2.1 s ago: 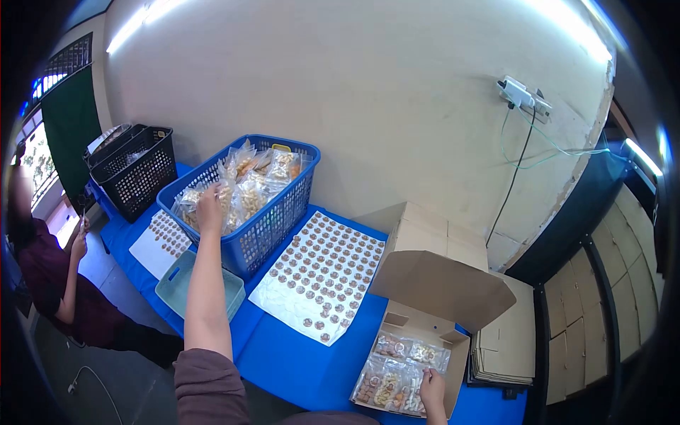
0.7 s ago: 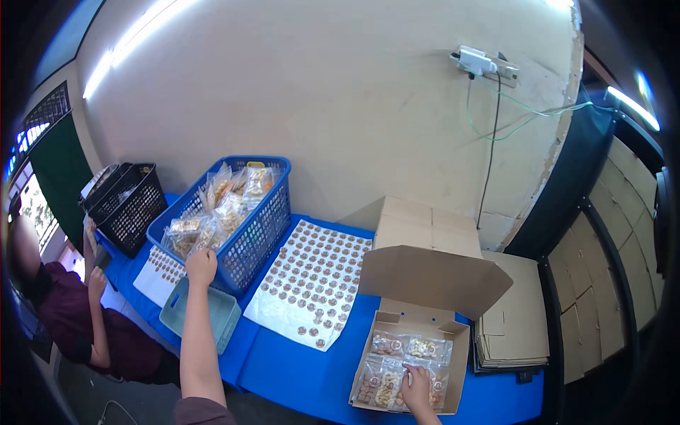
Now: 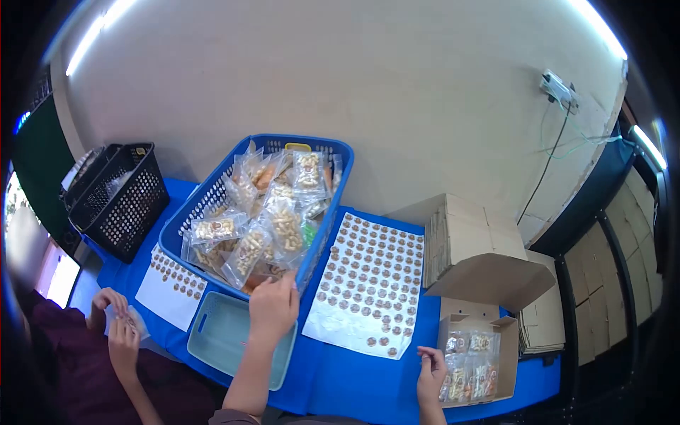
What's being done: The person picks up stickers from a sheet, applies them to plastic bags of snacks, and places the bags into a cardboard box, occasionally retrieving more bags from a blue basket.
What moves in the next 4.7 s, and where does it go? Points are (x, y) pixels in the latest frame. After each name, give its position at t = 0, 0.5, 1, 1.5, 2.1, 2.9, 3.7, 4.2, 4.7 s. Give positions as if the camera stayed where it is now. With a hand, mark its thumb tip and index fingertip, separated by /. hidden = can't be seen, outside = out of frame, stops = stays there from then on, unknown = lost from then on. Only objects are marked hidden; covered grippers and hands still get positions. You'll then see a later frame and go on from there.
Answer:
clear bag of orange snacks: hidden hidden hidden hidden hidden hidden (262, 161) (236, 145) (263, 217)
clear bag of orange snacks: hidden hidden hidden hidden hidden hidden hidden (231, 182) (248, 274)
clear bag of orange snacks: (268, 173) (268, 173) (268, 173) (258, 173) (256, 168) (235, 246) stops
left hand: (294, 286)/(295, 277) (233, 254)/(232, 261) (235, 252)/(234, 257) (235, 255)/(236, 246) (236, 261)/(237, 247) (235, 260)/(236, 249) (240, 265)/(236, 261) (236, 266)/(233, 268) (237, 267)/(233, 274)
right hand: (428, 356)/(423, 351) (302, 328)/(296, 319) (284, 177)/(283, 172) (261, 180)/(271, 179) (300, 122)/(293, 143) (244, 166)/(235, 153) (277, 161)/(279, 155) (252, 166)/(279, 172) (258, 206)/(279, 203)

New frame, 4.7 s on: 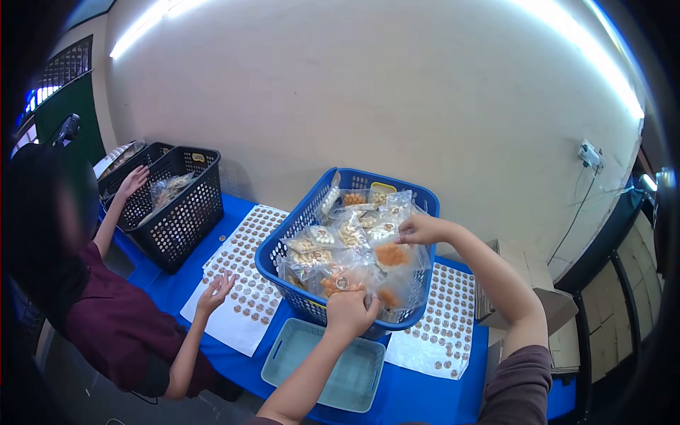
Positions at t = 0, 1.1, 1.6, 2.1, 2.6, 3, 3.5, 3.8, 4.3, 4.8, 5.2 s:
clear bag of orange snacks: (395, 253) (501, 366) (506, 372) (505, 389) (516, 390) (517, 387) (513, 388) (515, 384) (517, 391) (526, 393) (508, 406)
left hand: (376, 297)/(364, 304) (507, 362)/(514, 345) (513, 368)/(509, 366) (517, 389)/(508, 383) (522, 388)/(514, 382) (519, 382)/(514, 380) (517, 386)/(511, 383) (519, 386)/(511, 382) (523, 385)/(516, 384) (533, 398)/(526, 379) (515, 392)/(512, 393)
right hand: (396, 244)/(407, 242) (515, 345)/(498, 359) (557, 380)/(552, 381) (526, 405)/(524, 405) (528, 392)/(524, 383) (526, 385)/(521, 382) (520, 386)/(517, 382) (520, 380)/(515, 378) (524, 391)/(519, 388) (530, 388)/(529, 387) (522, 395)/(514, 396)

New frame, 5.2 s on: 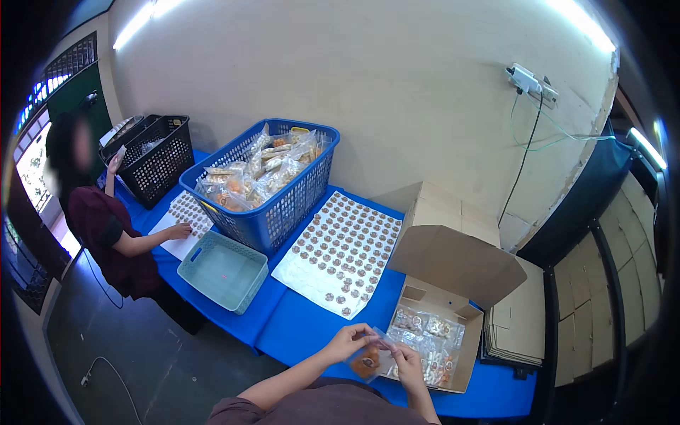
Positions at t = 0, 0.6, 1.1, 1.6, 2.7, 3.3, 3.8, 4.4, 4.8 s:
clear bag of orange snacks: (370, 357) (398, 342) (394, 345) (389, 329) (380, 334) (407, 353) (392, 357) stops
clear bag of orange snacks: (233, 201) (233, 201) (233, 201) (233, 201) (233, 201) (233, 201) (230, 202) (268, 160) (365, 341)
left hand: (376, 340)/(376, 342) (396, 367)/(401, 323) (386, 342)/(389, 337) (382, 336)/(383, 314) (380, 340)/(383, 330) (310, 267)/(313, 255) (222, 203)/(222, 186) (233, 174)/(232, 169) (354, 321)/(360, 319)
right hand: (390, 350)/(383, 348) (410, 340)/(404, 323) (405, 342)/(404, 338) (400, 335)/(397, 325) (399, 333)/(397, 320) (421, 347)/(433, 342) (414, 355)/(420, 349) (431, 347)/(434, 341) (382, 327)/(376, 318)

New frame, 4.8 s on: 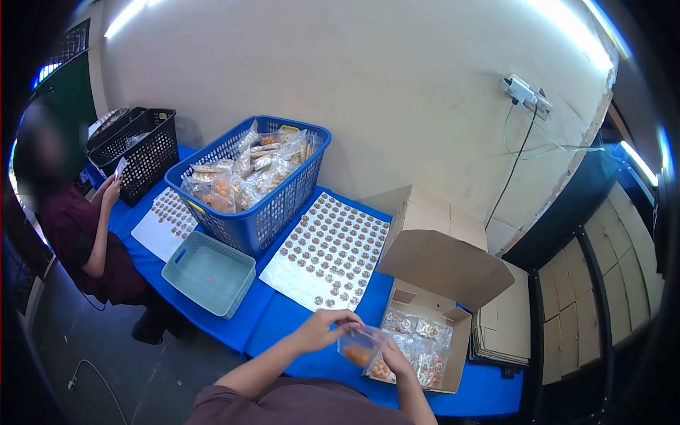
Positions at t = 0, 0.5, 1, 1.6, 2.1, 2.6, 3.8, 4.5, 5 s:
clear bag of orange snacks: (361, 346) (346, 332) (284, 316) (233, 360) (225, 366) (329, 379) (424, 372) (425, 365) (397, 378)
left hand: (354, 328)/(359, 326) (316, 314)/(293, 283) (285, 331)/(289, 324) (218, 359)/(231, 359) (209, 359)/(218, 360) (313, 368)/(328, 375) (428, 372)/(428, 366) (432, 383)/(428, 363) (394, 382)/(396, 371)
right hand: (377, 333)/(371, 323) (342, 333)/(333, 340) (299, 328)/(300, 318) (232, 361)/(229, 356) (225, 364)/(224, 361) (358, 365)/(352, 359) (438, 375)/(441, 352) (432, 366)/(436, 348) (425, 360)/(406, 365)

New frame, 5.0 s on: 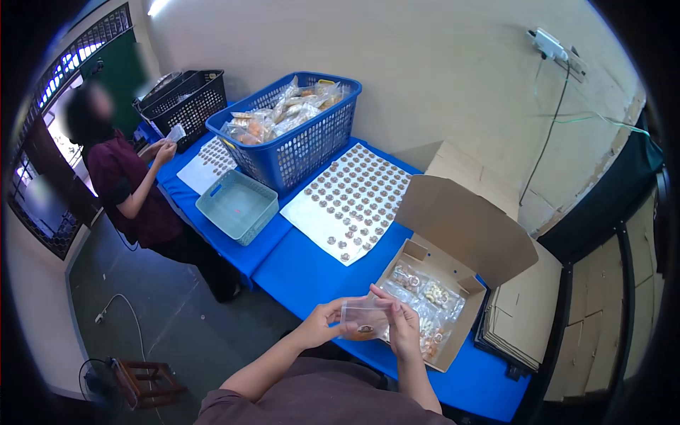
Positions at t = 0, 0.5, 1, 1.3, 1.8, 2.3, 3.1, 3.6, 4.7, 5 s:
clear bag of orange snacks: (365, 320) (290, 304) (219, 304) (199, 316) (223, 319) (438, 316) (372, 270) hidden hidden hidden
clear bag of pale snacks: hidden hidden hidden hidden hidden hidden hidden (263, 105) (337, 106) (351, 154)
left hand: (355, 319)/(364, 310) (270, 308)/(278, 305) (186, 325)/(189, 304) (174, 325)/(177, 302) (198, 313)/(207, 314) (235, 272)/(244, 269) (237, 228)/(194, 209) (207, 165)/(185, 151) (230, 108)/(227, 100) (241, 141)/(245, 134)
right hand: (395, 304)/(374, 305) (287, 301)/(283, 298) (219, 304)/(216, 306) (198, 307)/(199, 310) (217, 320)/(216, 317) (458, 319)/(454, 320) (401, 273)/(439, 262) (317, 208)/(343, 191) (325, 109)/(334, 113) (333, 159)/(343, 161)

